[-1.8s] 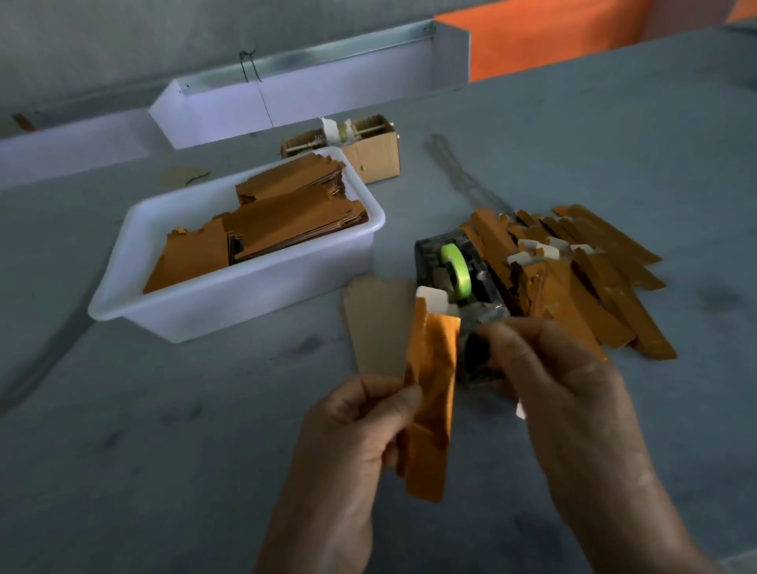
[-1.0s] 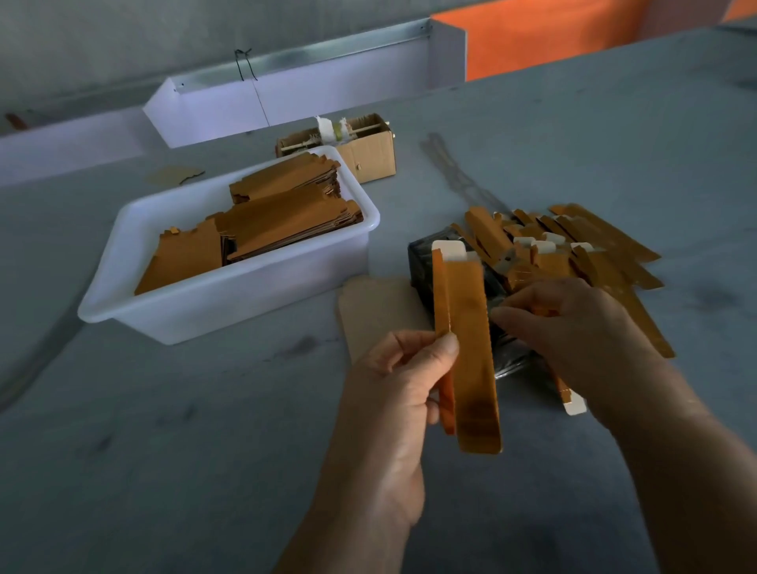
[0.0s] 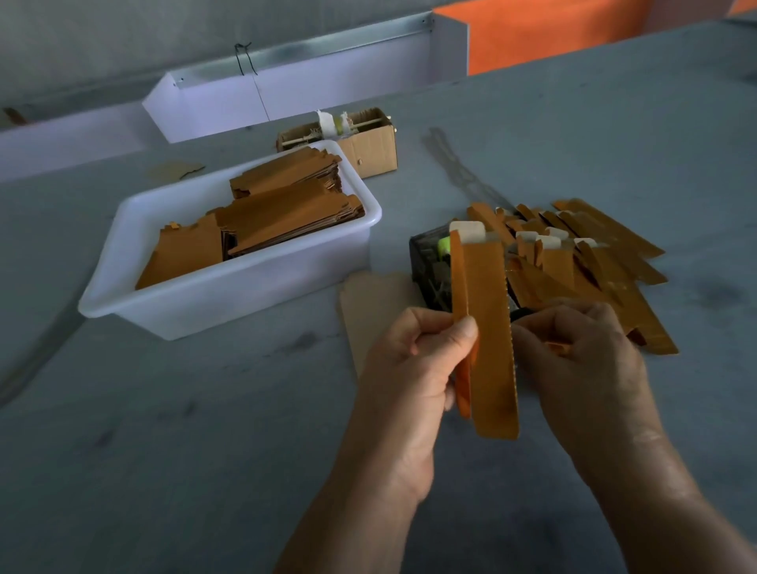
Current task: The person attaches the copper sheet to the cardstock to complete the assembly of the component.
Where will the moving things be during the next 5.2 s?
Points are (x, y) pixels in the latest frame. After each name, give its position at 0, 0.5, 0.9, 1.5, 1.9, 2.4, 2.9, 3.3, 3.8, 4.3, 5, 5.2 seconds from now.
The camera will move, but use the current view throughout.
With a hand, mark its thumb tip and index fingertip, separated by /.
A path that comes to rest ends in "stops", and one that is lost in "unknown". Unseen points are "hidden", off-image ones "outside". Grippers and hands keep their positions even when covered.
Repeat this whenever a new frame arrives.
copper cardstock box sleeve: (486, 334) (498, 342) (492, 354) (493, 360) (491, 365) (480, 342) (467, 339) (532, 296) (525, 268) (536, 254) stops
copper cardstock box sleeve: hidden hidden hidden hidden hidden hidden hidden hidden (386, 306) (374, 300) (370, 365) (383, 385)
stack of flat cardstock blanks: (370, 314) (370, 314) (370, 314) (370, 314) (370, 314) (370, 314) (370, 314) (370, 314) (409, 305) (391, 319) (416, 374) (369, 293)
left hand: (472, 321)/(472, 340) (492, 320)/(489, 336) (484, 339)/(482, 347) (494, 347)/(499, 353) (484, 346)/(493, 366) (469, 362)/(480, 378) (456, 342)/(460, 360) (403, 324)/(400, 347) (433, 331)/(412, 307) (446, 336)/(418, 284) (398, 374)/(341, 359) (384, 367)/(349, 367)
right hand: (503, 323)/(510, 337) (514, 342)/(519, 351) (529, 353)/(493, 331) (485, 349)/(511, 311) (475, 354)/(504, 327) (460, 345)/(496, 312) (449, 359)/(455, 328) (530, 287)/(523, 278) (541, 240)/(552, 208) (538, 275)/(533, 250) (502, 291)/(487, 268) (502, 289)/(488, 268)

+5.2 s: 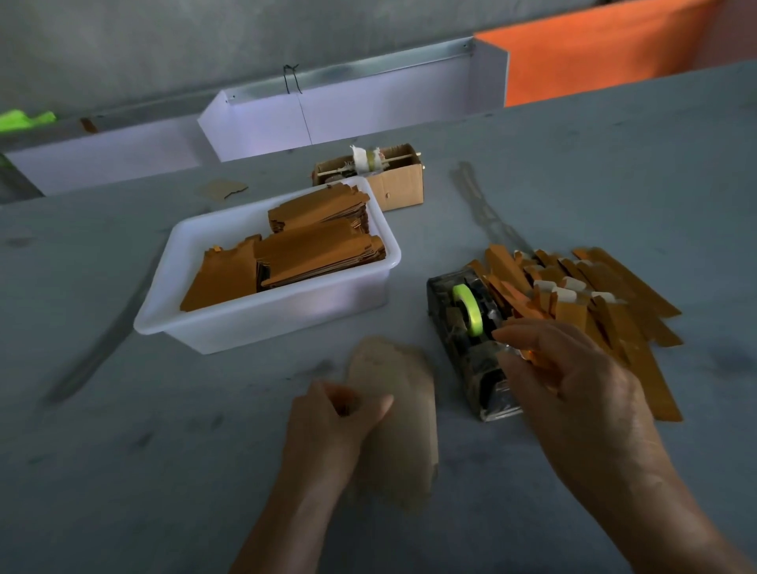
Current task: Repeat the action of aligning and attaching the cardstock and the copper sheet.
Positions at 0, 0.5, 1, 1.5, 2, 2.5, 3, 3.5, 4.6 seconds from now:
copper cardstock box sleeve: (388, 420) (377, 426) (422, 415) (427, 405) (421, 384) (446, 428) (455, 423) (465, 397) (465, 418)
left hand: (391, 403)/(358, 400) (381, 401)/(360, 396) (446, 407)/(428, 371) (449, 400)/(431, 369) (444, 385)/(443, 402) (447, 397)/(461, 402) (441, 387)/(442, 362) (454, 405)/(452, 354) (450, 424)/(448, 392)
right hand: (501, 351)/(490, 329) (487, 374)/(471, 350) (443, 405)/(443, 398) (458, 397)/(455, 395) (445, 398)/(439, 380) (457, 402)/(445, 388) (460, 392)/(453, 377) (467, 389)/(463, 373) (456, 388)/(445, 378)

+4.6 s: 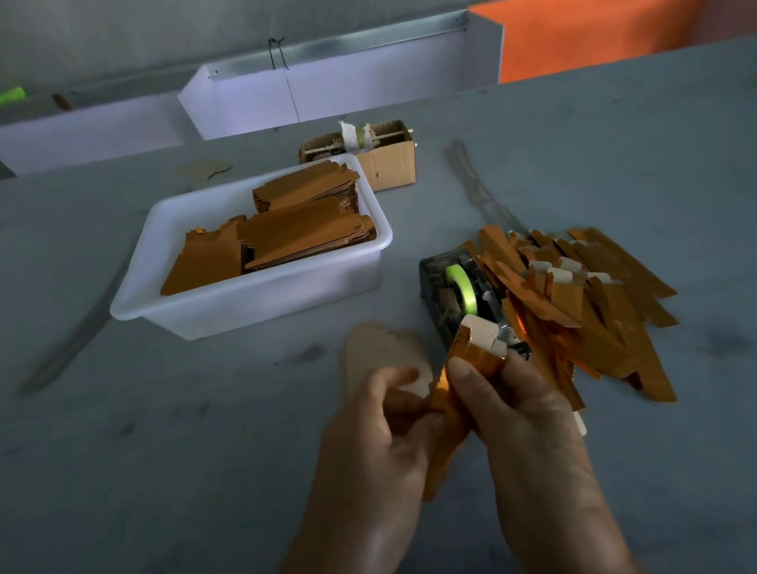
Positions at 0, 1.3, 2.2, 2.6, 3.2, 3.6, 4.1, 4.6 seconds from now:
copper cardstock box sleeve: (459, 402) (477, 365) (490, 355) (492, 355) (486, 378) (483, 384) (481, 372) (478, 375)
left hand: (443, 408)/(441, 375) (470, 359)/(470, 359) (483, 344)/(482, 349) (486, 342)/(487, 341) (491, 379)/(488, 374) (488, 378)/(493, 375) (473, 372)/(490, 384) (470, 377)/(474, 383)
right hand: (450, 371)/(438, 361) (491, 340)/(484, 346) (499, 368)/(501, 376) (524, 363)/(521, 369) (509, 388)/(472, 355) (479, 377)/(498, 336) (472, 377)/(494, 355) (462, 404)/(483, 363)

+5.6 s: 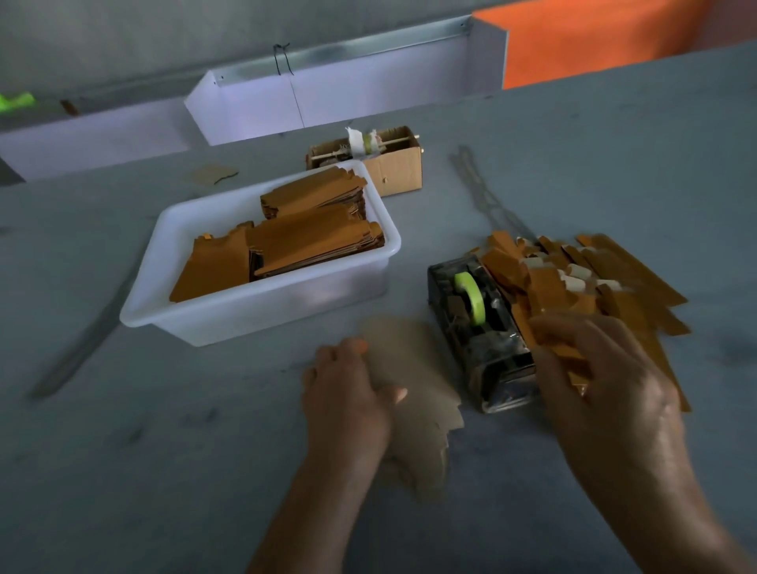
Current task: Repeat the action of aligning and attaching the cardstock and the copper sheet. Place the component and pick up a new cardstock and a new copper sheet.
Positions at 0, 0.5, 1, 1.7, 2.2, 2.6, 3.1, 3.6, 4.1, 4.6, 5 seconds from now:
copper cardstock box sleeve: (410, 385) (397, 394) (399, 384) (398, 396) (423, 371) (418, 389) (427, 395) (424, 381) (442, 425) (456, 425) (474, 392)
left hand: (398, 380)/(363, 341) (385, 358)/(353, 354) (355, 334)/(360, 346) (381, 343)/(380, 363) (403, 358)/(368, 325) (439, 383)/(390, 341) (435, 391)/(424, 371) (435, 394)/(438, 372) (455, 402)/(458, 394) (450, 390)/(445, 376) (445, 430)/(443, 389)
right hand: (537, 352)/(533, 328) (536, 351)/(522, 334) (514, 360)/(498, 342) (410, 407)/(432, 371) (432, 412)/(414, 398) (442, 430)/(429, 412) (435, 410)/(443, 400) (439, 418)/(432, 375) (460, 405)/(443, 398) (469, 402)/(445, 384) (460, 387)/(446, 379)

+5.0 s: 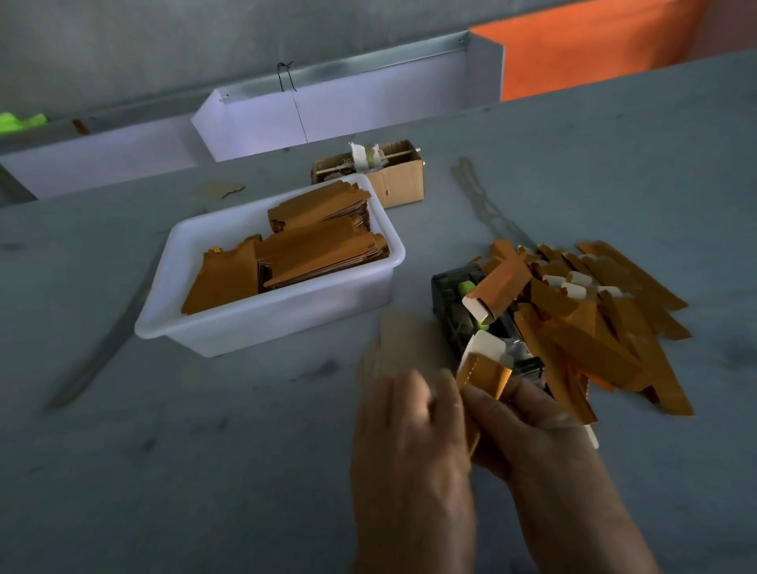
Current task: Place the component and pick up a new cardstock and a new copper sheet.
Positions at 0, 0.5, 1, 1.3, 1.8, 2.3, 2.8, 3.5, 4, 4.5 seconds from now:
copper cardstock box sleeve: (479, 396) (469, 418) (448, 409) (476, 412) (497, 390) (486, 395) (512, 386) (518, 383) (510, 397) (510, 402)
left hand: (452, 435)/(449, 395) (443, 441)/(451, 414) (435, 399)/(445, 403) (457, 398)/(463, 408) (478, 377)/(493, 385) (478, 390)/(488, 390) (494, 373)/(497, 381) (503, 369)/(506, 368) (499, 376)/(503, 381) (507, 389)/(519, 394)
right hand: (465, 393)/(452, 384) (466, 410)/(445, 403) (561, 335)/(555, 344) (516, 347)/(515, 355) (500, 354)/(500, 359) (516, 376)/(522, 387) (514, 380)/(515, 385) (537, 378)/(535, 381) (533, 404)/(513, 378) (517, 400)/(505, 337)

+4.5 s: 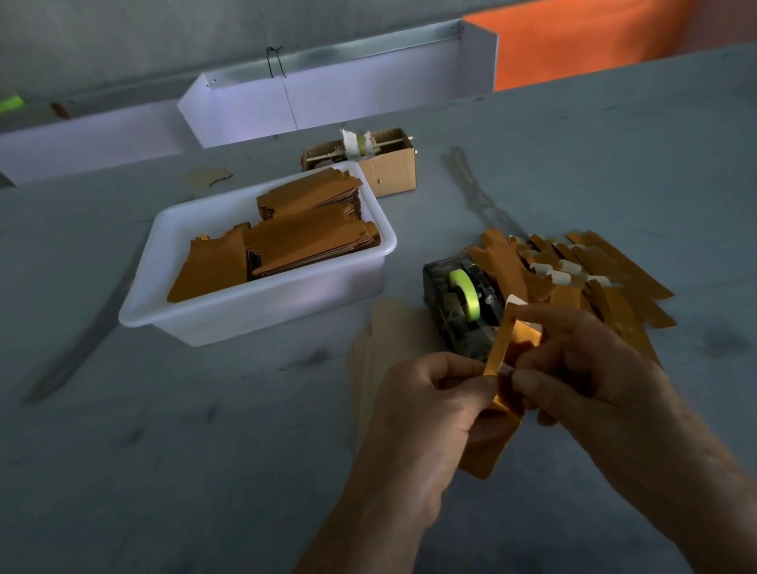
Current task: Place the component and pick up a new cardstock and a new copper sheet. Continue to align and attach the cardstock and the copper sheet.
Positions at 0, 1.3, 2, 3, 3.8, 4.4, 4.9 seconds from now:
copper cardstock box sleeve: (500, 388) (506, 347) (569, 310) (560, 323) stops
copper cardstock box sleeve: (400, 331) (400, 331) (406, 350) (390, 343) (415, 379) (428, 374) (434, 383)
left hand: (497, 375)/(508, 380) (481, 370)/(492, 373) (382, 341)/(359, 346) (349, 340)/(356, 355) (431, 371)/(422, 365) (447, 376)/(449, 373) (444, 368)/(449, 384)
right hand: (507, 386)/(496, 324) (487, 391)/(520, 352) (574, 285)/(565, 275) (450, 404)/(440, 378) (441, 409)/(438, 407) (430, 421)/(444, 329) (456, 387)/(435, 358)

